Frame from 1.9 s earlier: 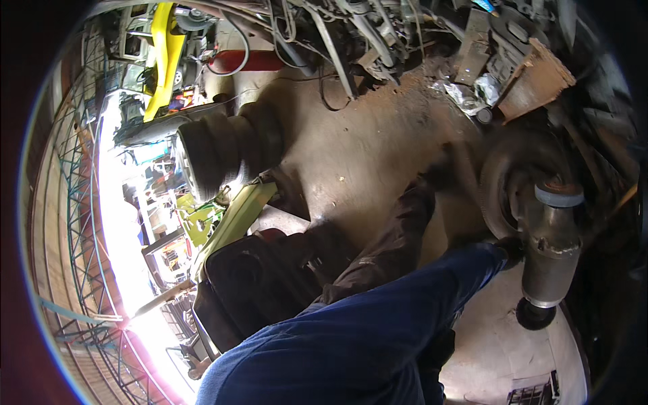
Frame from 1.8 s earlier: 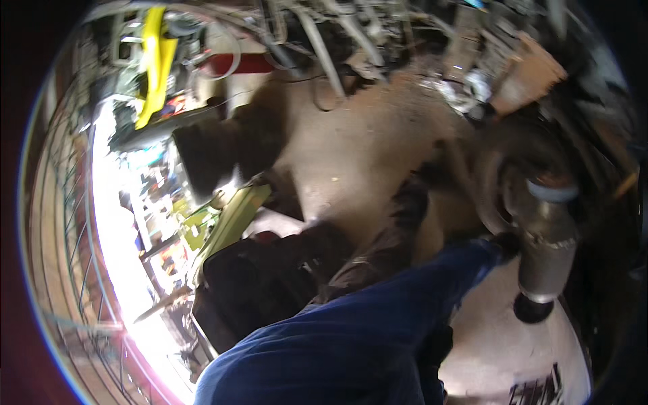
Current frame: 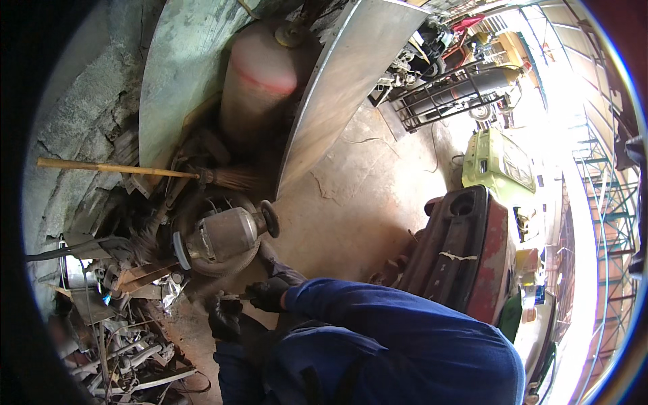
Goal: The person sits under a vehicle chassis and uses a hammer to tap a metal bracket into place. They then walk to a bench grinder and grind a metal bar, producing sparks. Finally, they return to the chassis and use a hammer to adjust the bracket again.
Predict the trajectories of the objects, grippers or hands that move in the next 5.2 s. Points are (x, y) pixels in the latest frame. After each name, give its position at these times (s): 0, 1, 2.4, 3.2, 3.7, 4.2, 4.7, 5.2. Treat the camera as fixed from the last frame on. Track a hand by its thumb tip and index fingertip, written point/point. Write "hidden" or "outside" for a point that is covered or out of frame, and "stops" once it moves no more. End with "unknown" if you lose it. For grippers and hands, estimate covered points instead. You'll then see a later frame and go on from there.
small flat metal bar: (233, 297) hidden (210, 259) (204, 265) (204, 262) (230, 280) (200, 263) (200, 263)
left hand: (212, 299)/(220, 292) (218, 259)/(226, 255) (224, 255)/(225, 251) (214, 261)/(220, 258) (217, 261)/(222, 257) (186, 325)/(189, 318) (216, 260)/(215, 255) (218, 259)/(218, 255)
right hand: (253, 303)/(249, 291) (255, 250)/(240, 252) (234, 255)/(227, 251) (228, 263)/(217, 259) (229, 263)/(221, 261) (242, 281)/(246, 275) (222, 265)/(213, 259) (218, 265)/(211, 260)

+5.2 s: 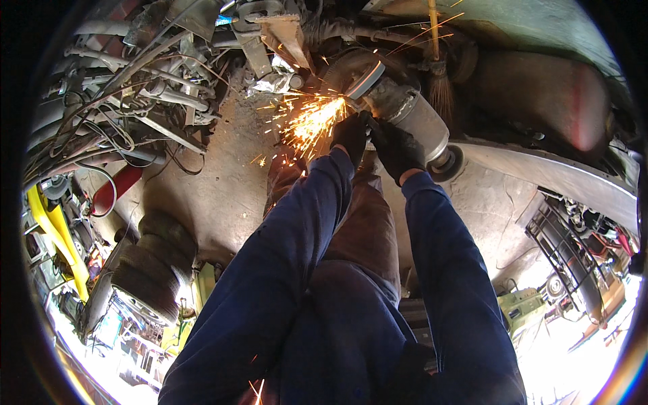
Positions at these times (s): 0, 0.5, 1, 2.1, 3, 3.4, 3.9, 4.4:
small flat metal bar: (354, 107) (356, 107) (356, 107) (355, 109) (355, 131) (357, 111) (357, 114) (358, 117)
left hand: (367, 124)/(371, 122) (366, 117)/(371, 122) (367, 121)/(370, 122) (361, 133)/(362, 123) (354, 129)/(361, 124) (360, 129)/(357, 124) (356, 127)/(353, 125) (351, 126)/(351, 122)
right hand: (375, 134)/(372, 121) (378, 136)/(374, 123) (377, 135)/(373, 122) (369, 131)/(367, 124) (363, 145)/(362, 139) (366, 127)/(366, 127) (359, 124)/(361, 127) (361, 123)/(365, 128)

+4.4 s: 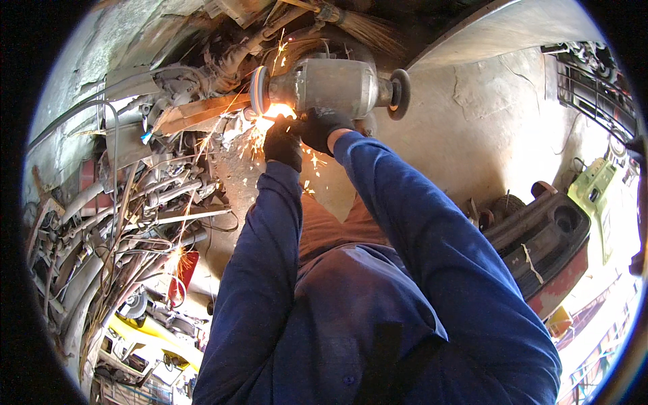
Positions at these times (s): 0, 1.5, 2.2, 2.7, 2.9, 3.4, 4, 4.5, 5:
small flat metal bar: (292, 115) (287, 115) (287, 130) (284, 124) (288, 115) (289, 111) (292, 114) (284, 127) (288, 114)
left hand: (296, 125)/(294, 121) (288, 126)/(283, 115) (295, 133)/(299, 131) (296, 128)/(298, 128) (301, 129)/(296, 123) (296, 127)/(297, 123) (294, 132)/(294, 120) stops
right hand: (289, 123)/(304, 119) (284, 122)/(299, 119) (319, 146)/(309, 139) (314, 141)/(314, 135) (304, 130)/(309, 124) (292, 123)/(306, 121) (290, 125)/(303, 123) (310, 143)/(310, 136) (294, 128)/(304, 123)

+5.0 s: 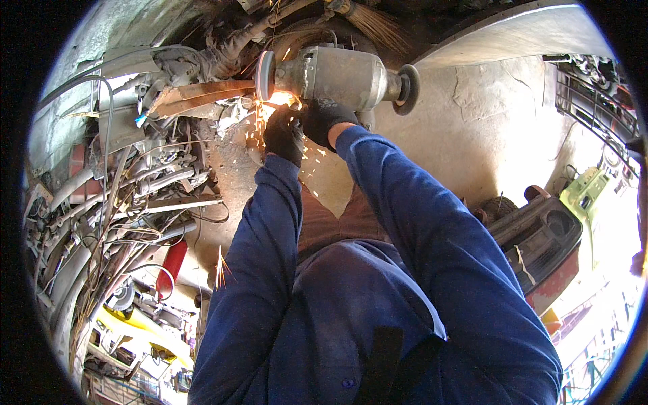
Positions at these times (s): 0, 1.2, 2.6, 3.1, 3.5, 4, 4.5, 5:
small flat metal bar: (291, 102) (292, 104) (303, 124) (300, 125) (294, 119) (283, 122) (304, 120) (279, 101)
left hand: (299, 116)/(295, 108) (293, 118)/(294, 108) (313, 132)/(308, 128) (310, 133)/(306, 129) (308, 129)/(301, 130) (301, 127)/(290, 138) (287, 121)/(293, 115) (296, 115)/(297, 107)
right hand: (297, 116)/(307, 113) (297, 114)/(306, 112) (319, 146)/(315, 133) (318, 150)/(308, 134) (313, 158)/(305, 154) (302, 156)/(297, 157) (311, 129)/(313, 114) (295, 111)/(301, 104)

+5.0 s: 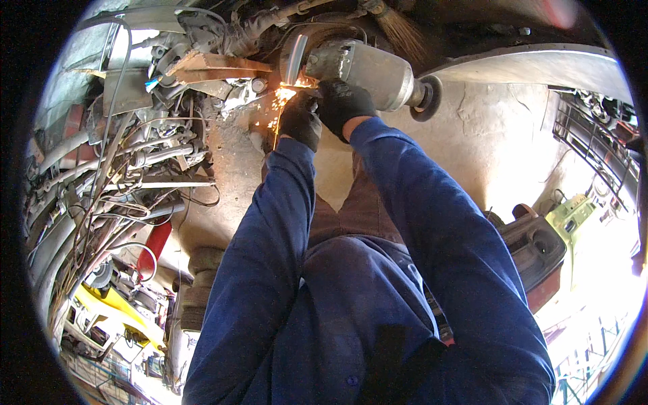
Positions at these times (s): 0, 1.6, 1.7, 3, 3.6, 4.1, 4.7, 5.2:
small flat metal bar: (302, 88) (301, 88) (301, 88) (316, 90) (308, 102) (299, 103) (305, 102) (306, 97)
left hand: (316, 105)/(318, 97) (313, 107)/(312, 94) (311, 108)/(310, 95) (313, 108)/(314, 101) (318, 114)/(320, 116) (304, 114)/(308, 115) (309, 105)/(317, 108) (312, 101)/(321, 101)
right hand: (319, 100)/(324, 94) (305, 92)/(319, 83) (304, 91)/(319, 81) (328, 107)/(333, 103) (329, 137)/(326, 127) (315, 140)/(317, 134) (331, 130)/(335, 119) (334, 127)/(333, 116)

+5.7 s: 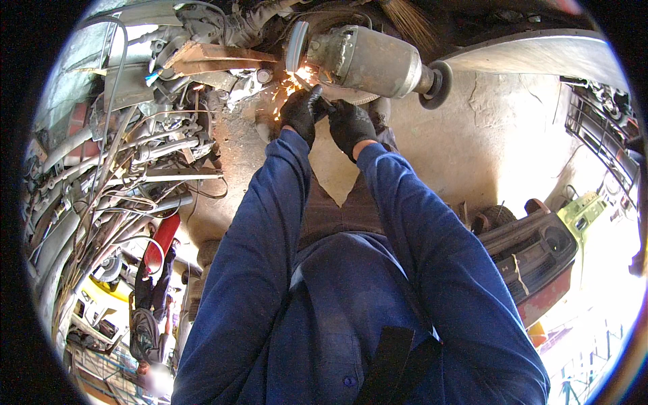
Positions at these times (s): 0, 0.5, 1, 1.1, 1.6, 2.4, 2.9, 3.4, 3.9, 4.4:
small flat metal bar: (307, 85) (300, 87) (288, 88) (289, 87) (286, 88) (303, 101) (297, 97) (297, 90) (293, 90) (304, 100)
left hand: (316, 86)/(324, 100) (313, 97)/(306, 97) (293, 96)/(292, 95) (291, 93)/(291, 93) (289, 93)/(286, 93) (299, 108)/(300, 102) (296, 98)/(294, 97) (297, 92)/(296, 93) (293, 93)/(290, 93) (300, 106)/(305, 101)
right hand: (334, 117)/(330, 108) (315, 132)/(314, 129) (283, 134)/(285, 132) (281, 135)/(284, 133) (278, 136)/(278, 133) (307, 128)/(310, 128) (291, 134)/(291, 134) (287, 137)/(288, 132) (282, 131)/(283, 129) (308, 130)/(308, 123)

